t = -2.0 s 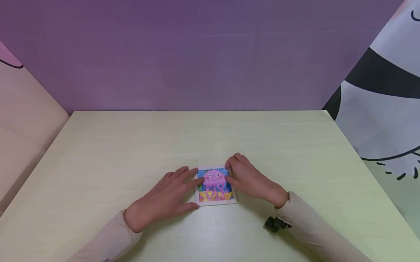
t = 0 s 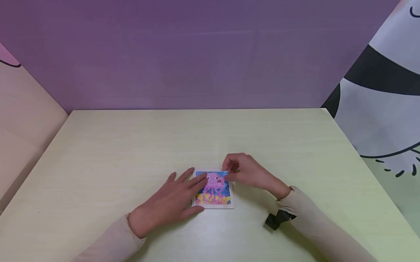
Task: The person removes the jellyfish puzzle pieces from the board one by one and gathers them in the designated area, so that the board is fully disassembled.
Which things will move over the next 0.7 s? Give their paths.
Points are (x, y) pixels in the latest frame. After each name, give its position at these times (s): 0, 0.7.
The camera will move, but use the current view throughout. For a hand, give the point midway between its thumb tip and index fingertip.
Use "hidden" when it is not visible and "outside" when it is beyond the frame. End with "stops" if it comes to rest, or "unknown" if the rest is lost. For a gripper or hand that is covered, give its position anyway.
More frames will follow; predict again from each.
blue and pink corner puzzle piece: (224, 175) (228, 165)
right hand: (232, 174) (238, 164)

